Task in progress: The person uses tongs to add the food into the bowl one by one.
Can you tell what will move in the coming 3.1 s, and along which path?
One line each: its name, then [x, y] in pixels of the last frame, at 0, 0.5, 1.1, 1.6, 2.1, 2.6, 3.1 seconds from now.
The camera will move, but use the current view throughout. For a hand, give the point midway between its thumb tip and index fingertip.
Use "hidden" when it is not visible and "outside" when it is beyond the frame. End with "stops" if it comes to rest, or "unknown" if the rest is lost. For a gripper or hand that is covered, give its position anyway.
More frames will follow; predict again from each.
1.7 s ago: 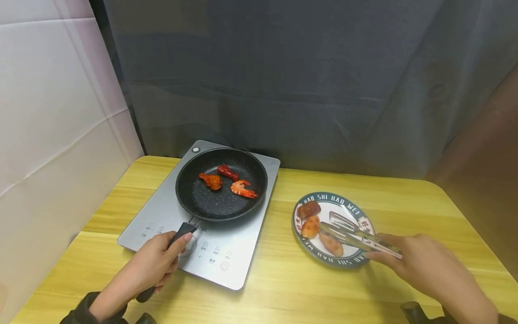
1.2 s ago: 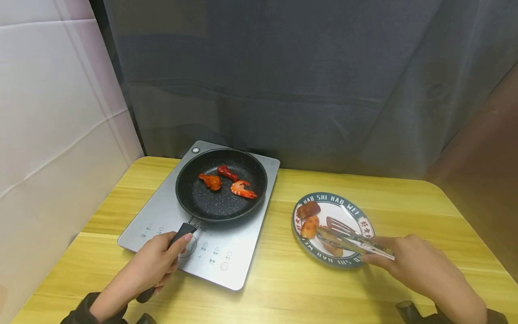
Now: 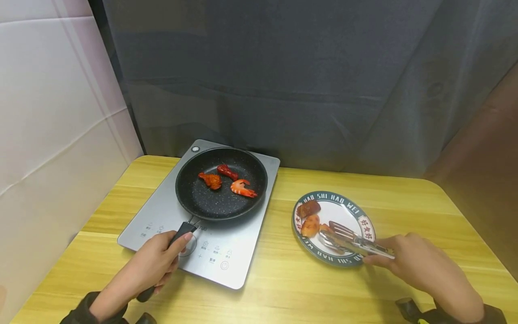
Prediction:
metal tongs: [356, 243] [361, 237] [358, 244] [358, 243] [344, 223] [292, 196] [246, 192]
golden chicken wing: [330, 239] [330, 239] [332, 239] [331, 236] [314, 213] [261, 190] [220, 191]
right hand: [372, 255] [377, 250] [376, 261] [376, 261] [363, 235] [313, 211] [263, 200]

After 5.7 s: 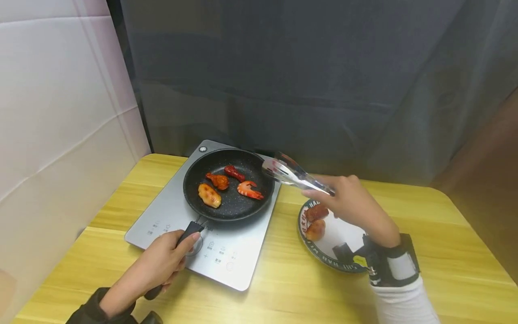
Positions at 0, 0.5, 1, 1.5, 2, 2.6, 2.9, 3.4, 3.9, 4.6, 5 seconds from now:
metal tongs: [298, 177] [348, 199] [351, 213] [351, 219] [346, 216] [349, 218] [353, 219] [356, 221] [355, 212] [298, 168] [267, 166]
reddish-brown meat slice: [316, 212] [316, 212] [316, 212] [316, 212] [316, 212] [324, 217] [324, 216] [325, 216] [324, 204] [263, 165] [247, 163]
right hand: [311, 192] [364, 207] [367, 220] [368, 223] [360, 218] [366, 224] [367, 225] [372, 228] [371, 219] [315, 177] [285, 172]

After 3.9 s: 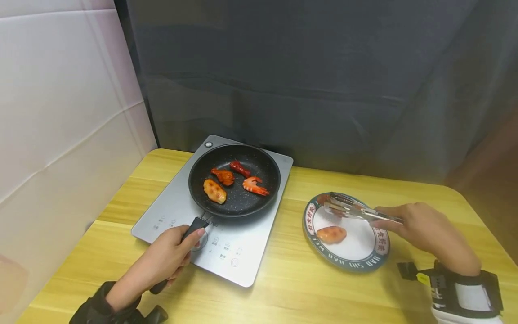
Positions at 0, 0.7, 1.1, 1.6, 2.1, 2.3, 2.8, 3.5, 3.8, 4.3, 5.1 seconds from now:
metal tongs: [363, 211] [304, 164] [273, 163] [265, 170] [261, 168] [260, 168] [259, 165] [299, 165] [322, 182] [359, 218] [368, 231]
reddish-brown meat slice: [330, 202] [269, 161] [252, 159] [251, 166] stops
right hand: [379, 217] [322, 174] [291, 169] [283, 179] [279, 176] [277, 177] [276, 175] [317, 176] [339, 192] [377, 224] [387, 237]

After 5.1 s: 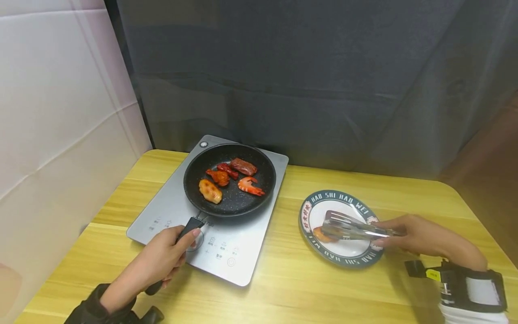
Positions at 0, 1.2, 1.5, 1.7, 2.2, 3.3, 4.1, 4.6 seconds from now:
metal tongs: [362, 229] [362, 237] [359, 232] [352, 224] [317, 207] [256, 192] [259, 189] [289, 169]
golden chicken wing: [326, 234] [328, 233] [328, 229] [323, 218] [287, 203] [234, 199] stops
right hand: [380, 234] [384, 249] [383, 245] [379, 238] [345, 218] [277, 196] [281, 191] [309, 178]

